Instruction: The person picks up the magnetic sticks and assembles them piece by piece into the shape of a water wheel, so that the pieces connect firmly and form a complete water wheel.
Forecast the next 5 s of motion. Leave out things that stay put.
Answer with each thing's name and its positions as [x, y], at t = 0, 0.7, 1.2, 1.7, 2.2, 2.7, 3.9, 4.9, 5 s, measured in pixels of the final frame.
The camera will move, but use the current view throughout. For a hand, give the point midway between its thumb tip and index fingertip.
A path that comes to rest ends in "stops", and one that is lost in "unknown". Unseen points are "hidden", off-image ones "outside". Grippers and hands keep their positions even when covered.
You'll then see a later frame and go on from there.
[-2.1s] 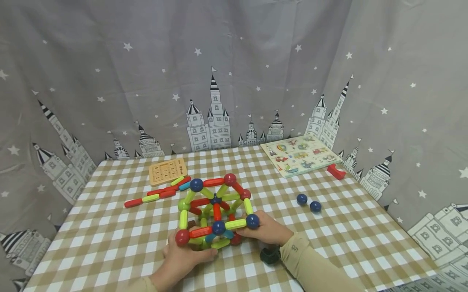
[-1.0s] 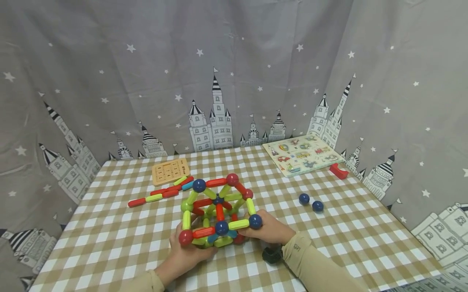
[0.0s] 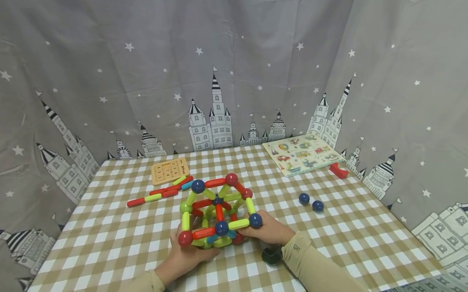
red magnetic stick: [135, 202] [135, 202] [135, 202] [135, 202] [135, 202] [137, 205] [242, 255] [241, 241] [240, 239]
left hand: [203, 230] [203, 230] [205, 231] [201, 238] [134, 204] [136, 207] [236, 255] [165, 198] [172, 202]

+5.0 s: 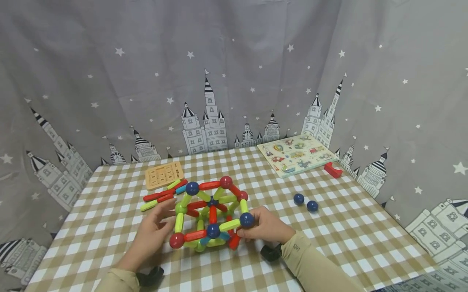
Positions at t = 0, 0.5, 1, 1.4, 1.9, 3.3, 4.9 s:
red magnetic stick: [234, 242] [234, 233] stops
left hand: [166, 206] [172, 207] [161, 218] [177, 234] [178, 232] [179, 232] [142, 207]
right hand: [229, 232] [232, 227] [235, 223] [236, 221] [236, 228] [234, 226] [239, 193]

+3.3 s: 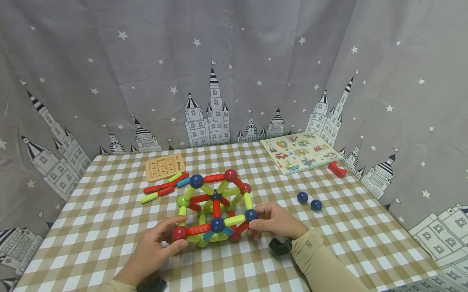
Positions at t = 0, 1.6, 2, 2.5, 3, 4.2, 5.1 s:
lime green magnetic stick: [149, 198] [149, 198] [152, 202] [158, 211] [158, 205] [187, 225] [188, 224]
red magnetic stick: [166, 191] [166, 191] [166, 194] [170, 201] [170, 201] [169, 201] [174, 211]
left hand: [181, 228] [143, 201] [143, 204] [152, 213] [152, 207] [169, 213] [167, 216]
right hand: [238, 223] [244, 190] [245, 190] [244, 191] [243, 189] [235, 187] [235, 187]

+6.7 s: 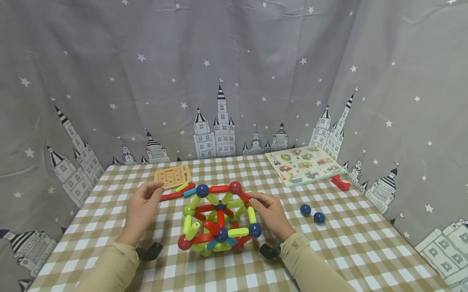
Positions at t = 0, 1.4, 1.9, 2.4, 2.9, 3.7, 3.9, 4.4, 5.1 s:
red magnetic stick: [167, 197] [191, 199] [230, 226] stops
lime green magnetic stick: [182, 187] [182, 187] [182, 187] [182, 187] [182, 187] [187, 179] [216, 198] [252, 222] [253, 220]
left hand: [158, 188] [188, 202] [222, 232] [163, 179] [172, 189] [176, 182] [202, 198] [243, 223] [233, 204]

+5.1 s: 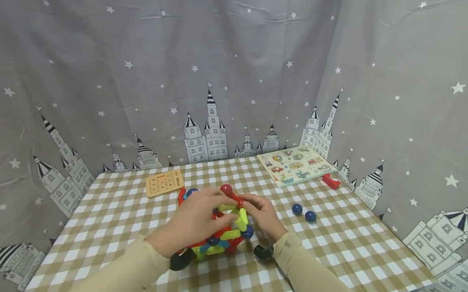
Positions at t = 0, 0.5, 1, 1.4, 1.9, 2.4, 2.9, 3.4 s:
dark blue magnetic ball: [311, 217] [311, 217] [311, 217] [301, 218] [269, 205] [233, 215] [229, 218] [235, 217]
left hand: [223, 206] [170, 206] [173, 208] stops
right hand: [231, 198] [232, 198] [300, 199] [288, 217] [258, 205] [223, 215] [219, 217] unknown

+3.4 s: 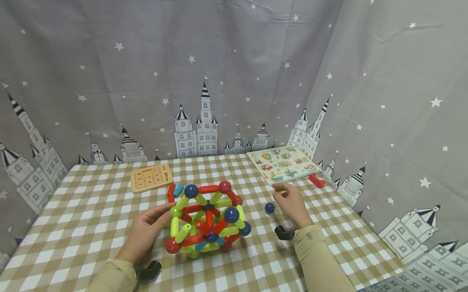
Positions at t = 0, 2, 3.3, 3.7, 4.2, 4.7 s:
dark blue magnetic ball: [269, 208] [269, 208] [192, 223] stops
red magnetic stick: [172, 199] [172, 199] [163, 204] [157, 204] [213, 216] [214, 217]
red magnetic stick: [172, 189] [172, 189] [172, 189] [169, 198] [176, 197] [176, 197]
left hand: [165, 208] [161, 204] [155, 208] [156, 204] [202, 218] [204, 221]

